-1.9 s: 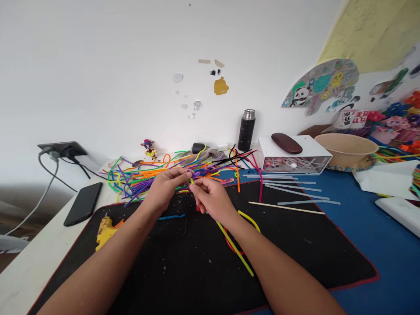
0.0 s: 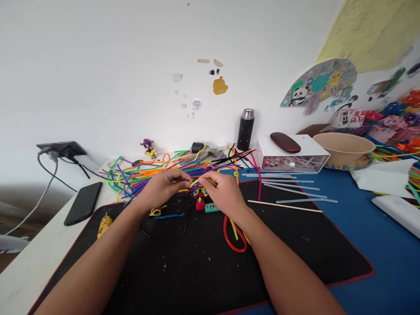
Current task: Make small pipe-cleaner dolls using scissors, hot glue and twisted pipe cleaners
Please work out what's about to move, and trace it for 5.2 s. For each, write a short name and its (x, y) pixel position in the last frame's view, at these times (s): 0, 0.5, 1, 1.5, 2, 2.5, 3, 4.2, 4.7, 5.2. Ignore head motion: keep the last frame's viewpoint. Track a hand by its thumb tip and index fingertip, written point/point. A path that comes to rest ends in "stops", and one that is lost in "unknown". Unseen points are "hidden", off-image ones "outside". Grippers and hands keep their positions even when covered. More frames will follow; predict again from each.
yellow pipe cleaner: (210, 181) (192, 183) (195, 187) (194, 181) (198, 188) (196, 181) (191, 185) (193, 186) (195, 189) (193, 184)
right hand: (200, 178)/(198, 183) (190, 190)/(191, 201) (197, 186)/(198, 192) (194, 182)/(194, 191) (195, 189)/(197, 195) (200, 178)/(196, 184) (191, 193)/(194, 203) (194, 191)/(196, 199) (199, 185)/(198, 191) (198, 183)/(200, 194)

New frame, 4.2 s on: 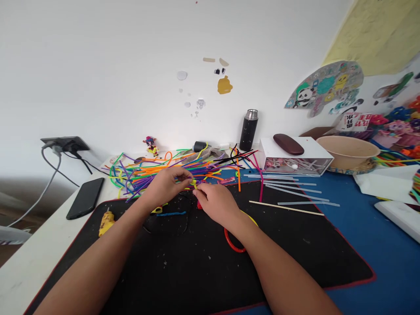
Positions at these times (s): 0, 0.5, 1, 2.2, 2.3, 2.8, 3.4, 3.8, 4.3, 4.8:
left hand: (193, 179)/(192, 181) (195, 186)/(195, 188) (193, 179)/(191, 182) (193, 184)/(194, 186) (193, 184)/(195, 186) (196, 182)/(195, 183) (201, 177)/(197, 178) (202, 182)/(199, 181) (198, 179)/(192, 177) (198, 178)/(194, 177)
right hand: (196, 190)/(197, 198) (201, 184)/(200, 190) (200, 182)/(202, 193) (200, 187)/(203, 193) (201, 186)/(203, 191) (203, 178)/(202, 187) (201, 177)/(204, 187) (200, 177)/(203, 187) (199, 175)/(198, 187) (197, 185)/(201, 197)

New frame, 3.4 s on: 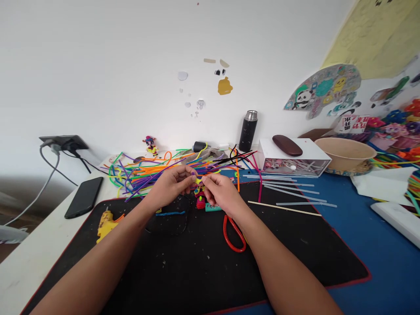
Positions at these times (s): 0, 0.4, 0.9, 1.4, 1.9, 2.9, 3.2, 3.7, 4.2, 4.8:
yellow pipe cleaner: (199, 181) (199, 182) (197, 178) (196, 181) (198, 183) (198, 180) (200, 178) (198, 180) (200, 183) (206, 186)
small purple pipe-cleaner doll piece: (196, 178) (193, 177) (189, 172) (191, 174) (195, 178) (191, 175) (192, 173) (193, 175) (197, 178) (196, 185)
left hand: (200, 177)/(196, 178) (201, 182)/(198, 181) (198, 179)/(192, 177) (198, 178)/(193, 177) (197, 182)/(196, 183) (200, 182)/(193, 179) (202, 177)/(195, 177) (199, 179)/(195, 179) (200, 182)/(198, 183) (204, 190)/(199, 190)
right hand: (200, 177)/(204, 187) (199, 177)/(202, 187) (198, 175)/(198, 187) (197, 185)/(201, 197) (195, 191)/(198, 198) (202, 177)/(201, 188) (199, 182)/(199, 194) (201, 183)/(203, 194) (199, 187)/(201, 195) (200, 184)/(203, 193)

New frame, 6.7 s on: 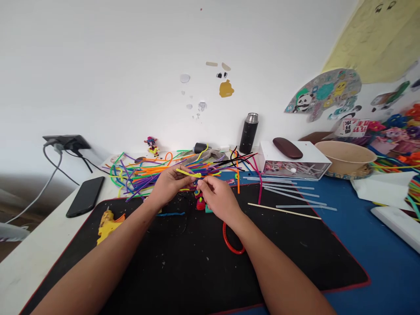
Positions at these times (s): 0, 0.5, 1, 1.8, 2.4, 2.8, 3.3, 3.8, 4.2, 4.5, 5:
yellow pipe cleaner: (192, 175) (193, 179) (194, 179) (202, 196) (200, 177) (200, 179) (201, 188) (201, 180) stops
small purple pipe-cleaner doll piece: (196, 180) (197, 184) (197, 186) (198, 190) (193, 173) (195, 176) (198, 185) (194, 177) stops
left hand: (200, 180)/(192, 176) (203, 183)/(197, 183) (204, 188)/(200, 186) (202, 197)/(200, 196) (199, 179)/(194, 179) (198, 181)/(196, 181) (199, 189)/(198, 190) (200, 183)/(194, 181) (201, 182)/(196, 182) (201, 181)/(194, 180) (201, 186)/(195, 184)
right hand: (199, 181)/(199, 190) (199, 184)/(199, 184) (199, 186)/(199, 187) (199, 184)/(197, 185) (195, 187)/(195, 194) (197, 188)/(197, 196) (204, 185)/(205, 189) (200, 183)/(202, 191) (198, 185)/(203, 193) (195, 189)/(198, 192) (197, 185)/(203, 194)

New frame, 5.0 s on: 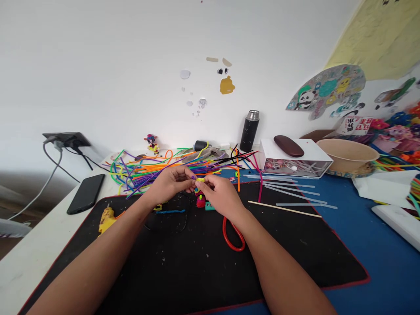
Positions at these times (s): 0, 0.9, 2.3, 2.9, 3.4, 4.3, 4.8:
yellow pipe cleaner: (200, 180) (202, 184) (198, 177) (197, 183) (200, 177) (196, 182) (193, 190)
left hand: (200, 184)/(195, 182) (203, 180)/(199, 179) (202, 181)/(194, 178) (199, 183)/(196, 183) (207, 182)/(198, 177) (198, 184)/(193, 182) (193, 189)/(190, 186)
right hand: (196, 183)/(203, 192) (199, 176)/(202, 184) (198, 176)/(194, 183) (198, 178)/(201, 186) (201, 174)/(203, 184) (197, 179)/(197, 189) (191, 184)/(197, 192)

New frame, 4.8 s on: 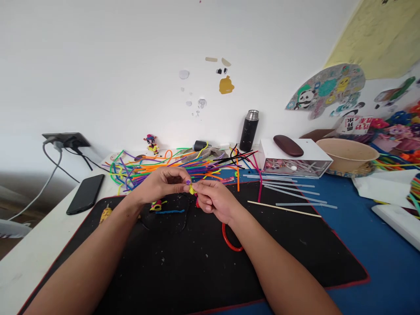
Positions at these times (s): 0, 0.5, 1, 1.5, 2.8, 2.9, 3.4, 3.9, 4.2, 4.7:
yellow pipe cleaner: (192, 190) (192, 188) (194, 185) (195, 181) (193, 184) (193, 187) (196, 177) (197, 176) (196, 179) (197, 176)
small purple pipe-cleaner doll piece: (188, 183) (189, 183) (189, 180) (191, 177) (189, 181) (190, 182) (192, 174) (192, 174) (191, 175) (193, 172)
left hand: (192, 189)/(189, 186) (193, 185)/(192, 183) (193, 185)/(194, 180) (196, 187)/(199, 179) (198, 188)/(193, 183) (198, 187)/(192, 183) (198, 176)/(195, 176) (199, 179)/(195, 176) (200, 179)/(193, 179) (199, 179)/(195, 173)
right hand: (190, 184)/(196, 192) (193, 182)/(196, 188) (193, 180)/(197, 185) (194, 178)/(200, 182) (192, 182)/(198, 184) (192, 182)/(198, 185) (193, 181)/(195, 180) (197, 178)/(195, 183) stops

